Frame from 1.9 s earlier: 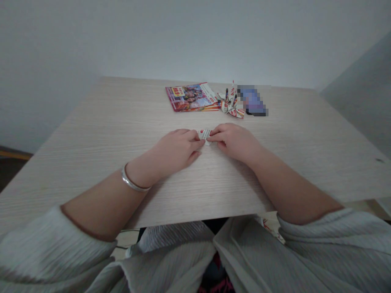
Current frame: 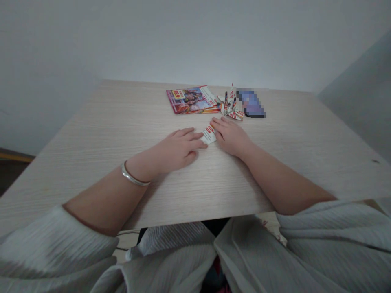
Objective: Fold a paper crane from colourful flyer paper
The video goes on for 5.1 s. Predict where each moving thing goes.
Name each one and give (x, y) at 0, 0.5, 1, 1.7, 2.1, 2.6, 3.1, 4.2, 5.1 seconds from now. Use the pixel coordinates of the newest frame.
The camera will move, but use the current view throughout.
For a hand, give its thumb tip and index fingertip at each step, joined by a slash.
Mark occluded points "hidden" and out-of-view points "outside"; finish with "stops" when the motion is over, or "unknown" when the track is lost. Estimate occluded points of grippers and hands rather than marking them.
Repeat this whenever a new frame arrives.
left hand: (194, 151)/(204, 148) (193, 153)/(204, 148) (200, 144)/(199, 135) (197, 144)/(198, 141) (196, 141)/(198, 143) (198, 146)/(202, 144) (195, 146)/(199, 145) (197, 143)/(200, 143) (197, 142)/(204, 133)
right hand: (216, 132)/(210, 122) (212, 134)/(210, 124) (204, 145)/(204, 127) (208, 144)/(208, 140) (211, 141)/(205, 141) (215, 142)/(206, 144) (216, 139)/(210, 142) (206, 143)/(206, 139) (218, 134)/(213, 125)

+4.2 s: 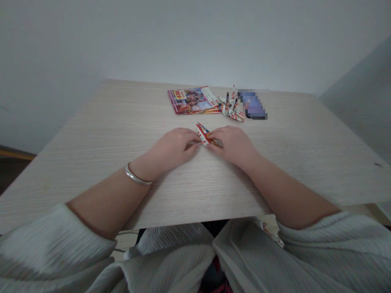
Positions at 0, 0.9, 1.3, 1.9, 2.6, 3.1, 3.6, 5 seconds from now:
left hand: (198, 145)/(201, 144) (198, 143)/(205, 135) (201, 153)/(209, 144) (203, 151)/(206, 150) (197, 153)/(209, 147) (197, 152)/(208, 148) (199, 153)/(207, 148) (199, 151)/(204, 141)
right hand: (207, 145)/(207, 141) (219, 136)/(214, 126) (217, 134)/(213, 136) (213, 140)/(217, 141) (212, 140)/(212, 132) (215, 140)/(214, 135) (215, 139)/(212, 136) (207, 144)/(202, 135)

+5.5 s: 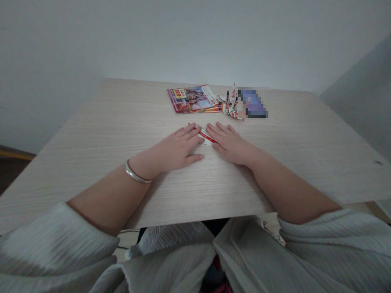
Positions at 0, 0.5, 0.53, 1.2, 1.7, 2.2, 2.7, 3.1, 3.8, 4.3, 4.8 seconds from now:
left hand: (202, 158)/(200, 141) (200, 155)/(203, 140) (201, 155)/(204, 140) (200, 154)/(201, 139) (199, 148)/(203, 140) (201, 151)/(205, 142) (205, 153)/(212, 141) (205, 157)/(211, 141) (201, 143)/(202, 140) (201, 144)/(201, 143) (201, 146)/(200, 147)
right hand: (213, 144)/(205, 129) (214, 137)/(210, 121) (214, 137)/(208, 123) (228, 137)/(220, 137) (221, 135)/(217, 127) (212, 135)/(206, 135) (219, 130)/(207, 126) (214, 137)/(205, 126) (211, 141)/(207, 139) (209, 144)/(209, 144) (208, 145)/(207, 146)

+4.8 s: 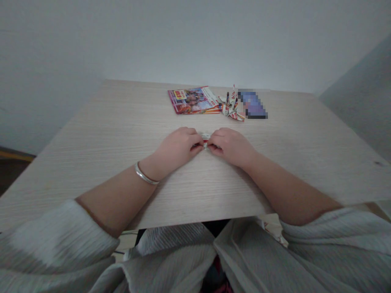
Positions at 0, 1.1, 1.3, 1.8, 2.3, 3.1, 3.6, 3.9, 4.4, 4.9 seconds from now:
left hand: (202, 147)/(200, 147) (202, 149)/(198, 153) (201, 148)/(198, 151) (200, 147)/(195, 151) (200, 146)/(195, 149) (203, 145)/(199, 144) (205, 151)/(209, 145) stops
right hand: (208, 146)/(208, 147) (209, 150)/(207, 152) (210, 151)/(209, 151) (207, 148)/(209, 150) (207, 148)/(210, 150) (211, 144)/(214, 147) (215, 141)/(215, 142) (216, 143)/(213, 145) (220, 142)/(216, 145) (220, 144)/(214, 146)

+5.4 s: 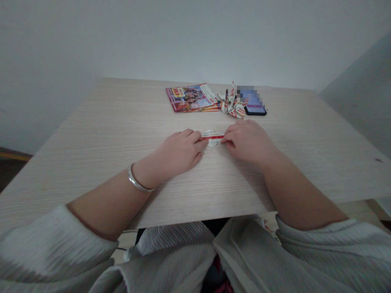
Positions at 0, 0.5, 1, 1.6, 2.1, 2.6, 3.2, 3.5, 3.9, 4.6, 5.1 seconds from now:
folded red and white flyer paper: (210, 138) (208, 137) (207, 138) (209, 138) (209, 136) (205, 142) (207, 144) (207, 144) (206, 143) stops
left hand: (202, 151)/(206, 145) (203, 154)/(204, 146) (200, 150)/(199, 148) (201, 150)/(199, 147) (203, 155)/(204, 145) (200, 153)/(203, 142) (202, 153)/(204, 147) (196, 149)/(206, 145) (199, 151)/(199, 152) stops
right hand: (225, 141)/(221, 143) (218, 144)/(210, 145) (217, 144)/(210, 145) (219, 144)/(213, 144) (222, 136)/(216, 138) (216, 144)/(208, 144) (215, 149)/(210, 145) (212, 149)/(209, 148) (211, 150)/(212, 151) (207, 151)/(205, 151) (210, 150)/(209, 152)

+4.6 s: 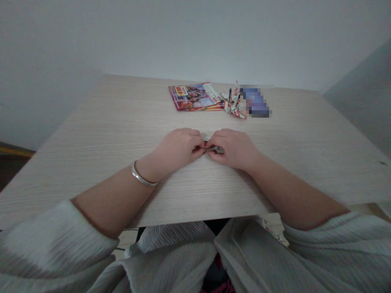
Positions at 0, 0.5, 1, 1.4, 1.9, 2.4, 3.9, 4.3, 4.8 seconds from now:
left hand: (203, 149)/(200, 151) (203, 149)/(201, 152) (202, 145)/(196, 150) (201, 146)/(195, 151) (202, 147)/(196, 150) (207, 150)/(207, 149) (200, 151)/(206, 149) (201, 151)/(202, 151) (201, 153)/(200, 151)
right hand: (210, 150)/(207, 150) (212, 149)/(211, 151) (210, 147)/(214, 150) (210, 147)/(216, 150) (210, 146)/(216, 151) (214, 143)/(219, 147) (223, 147)/(220, 148) (220, 148)/(215, 150) (217, 148)/(213, 150)

